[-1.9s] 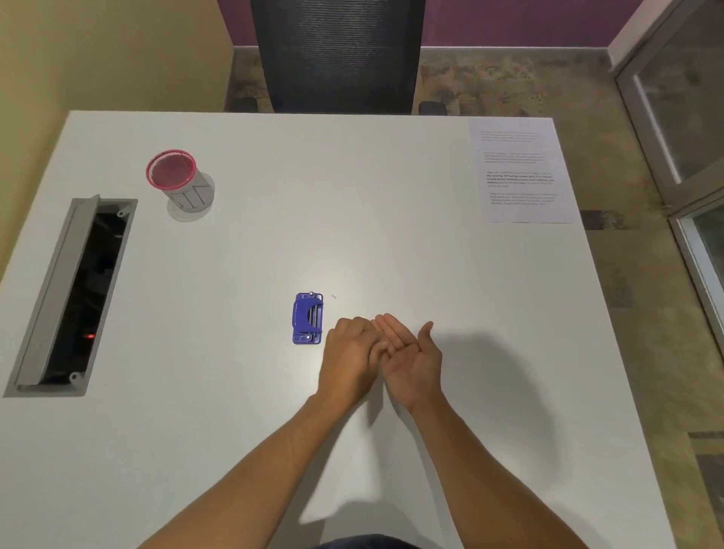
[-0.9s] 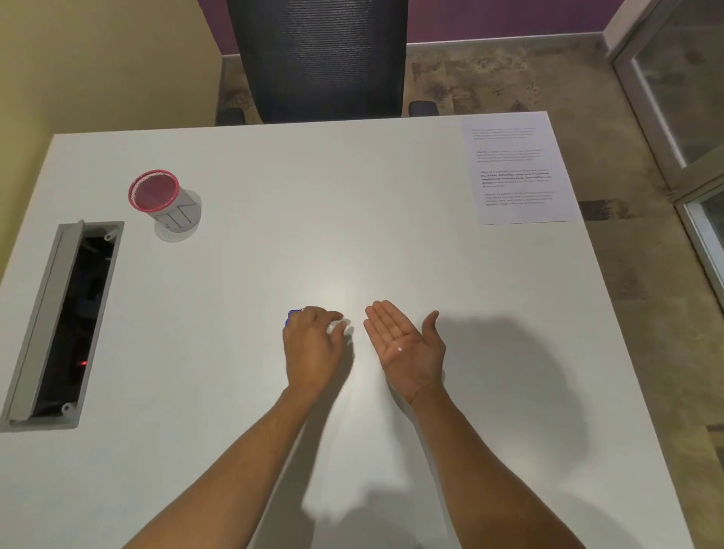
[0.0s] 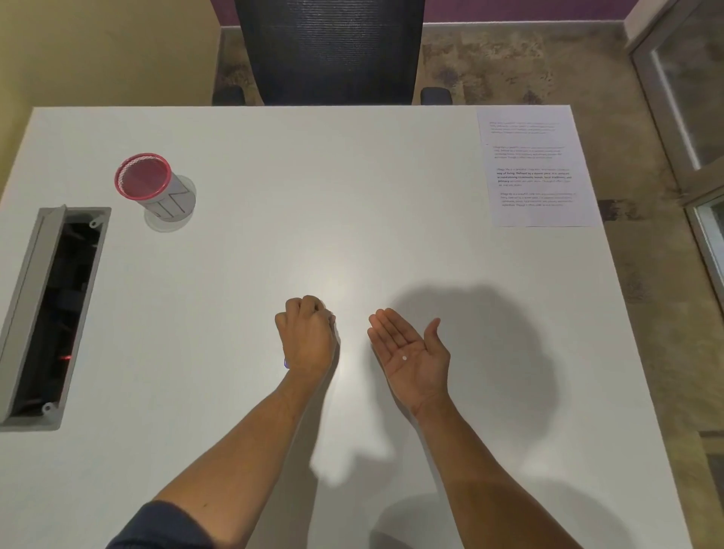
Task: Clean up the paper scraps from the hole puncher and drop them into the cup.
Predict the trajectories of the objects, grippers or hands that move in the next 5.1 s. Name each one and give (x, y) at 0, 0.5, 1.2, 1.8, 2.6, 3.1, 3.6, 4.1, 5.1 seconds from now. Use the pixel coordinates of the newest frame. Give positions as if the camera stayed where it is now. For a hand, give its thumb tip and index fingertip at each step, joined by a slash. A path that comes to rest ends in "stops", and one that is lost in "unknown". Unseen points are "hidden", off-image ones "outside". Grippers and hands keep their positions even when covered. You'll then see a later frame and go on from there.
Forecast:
tiny white paper scraps: (404, 358) (404, 362) (413, 360) (399, 368) (407, 370) (407, 364) (403, 365) (406, 362) (407, 377)
left hand: (323, 328)/(326, 331) (315, 335)/(322, 330) (317, 327)/(323, 325) (383, 352)/(389, 365) (333, 336)/(333, 335) (316, 324)/(322, 329) (320, 319)/(322, 316) (343, 324)/(343, 324) (327, 338)/(328, 336)
right hand: (429, 316)/(384, 317) (431, 319)/(385, 321) (439, 318)/(393, 320) (424, 329)/(379, 327) (430, 329)/(384, 328) (431, 324)/(386, 324) (425, 325)/(382, 325) (429, 323)/(385, 322) (429, 340)/(385, 335)

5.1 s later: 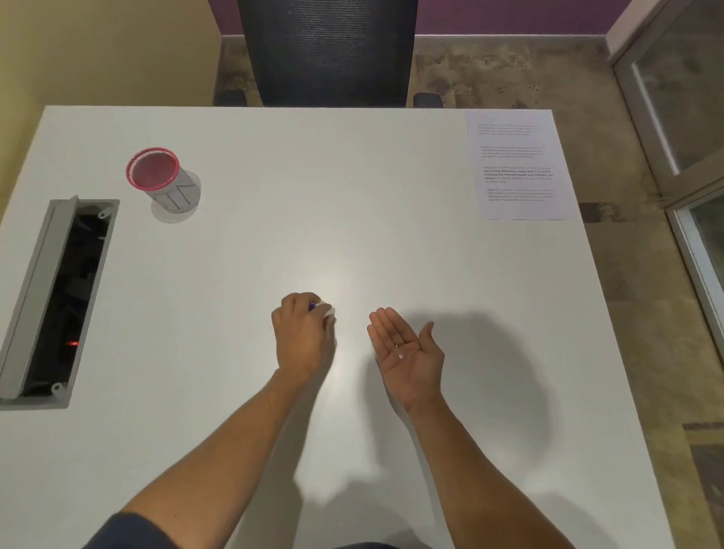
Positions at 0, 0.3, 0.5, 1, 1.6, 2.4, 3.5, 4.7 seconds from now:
tiny white paper scraps: (400, 354) (402, 352) (404, 348) (405, 350) (399, 342) (385, 345) (236, 216) hidden
left hand: (326, 320)/(327, 317) (319, 315)/(326, 319) (317, 315)/(324, 320) (314, 316)/(319, 315) (375, 322)/(372, 322) (308, 329)/(313, 328) (232, 295)/(224, 273) (229, 294)/(220, 271)
right hand: (421, 319)/(380, 316) (424, 316)/(384, 314) (425, 311)/(384, 310) (424, 314)/(384, 313) (423, 307)/(383, 304) (405, 308)/(362, 306) (245, 178)/(216, 184) (205, 145)/(201, 145)

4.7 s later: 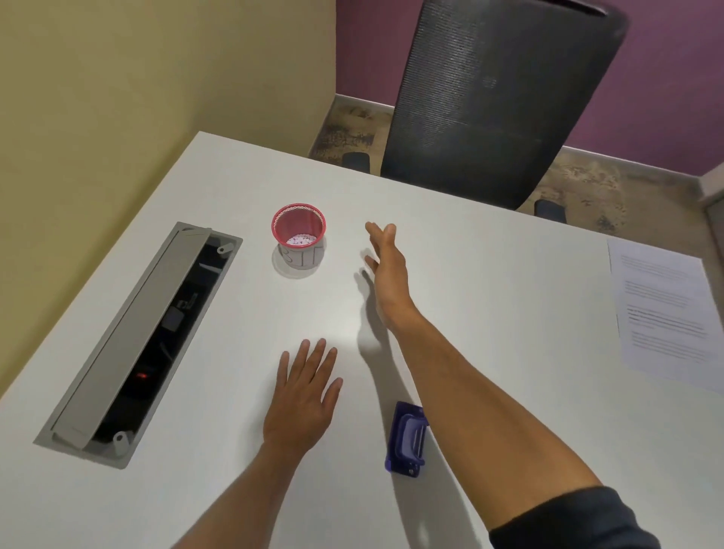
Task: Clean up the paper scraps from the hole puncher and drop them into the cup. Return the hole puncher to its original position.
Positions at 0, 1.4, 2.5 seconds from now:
blue hole puncher: (407, 438) (294, 319) (291, 314)
left hand: (337, 381)/(330, 348) (283, 307)/(284, 319) (396, 463)/(384, 433)
right hand: (384, 228)/(367, 220) (459, 445)/(468, 413) (473, 491)/(494, 453)

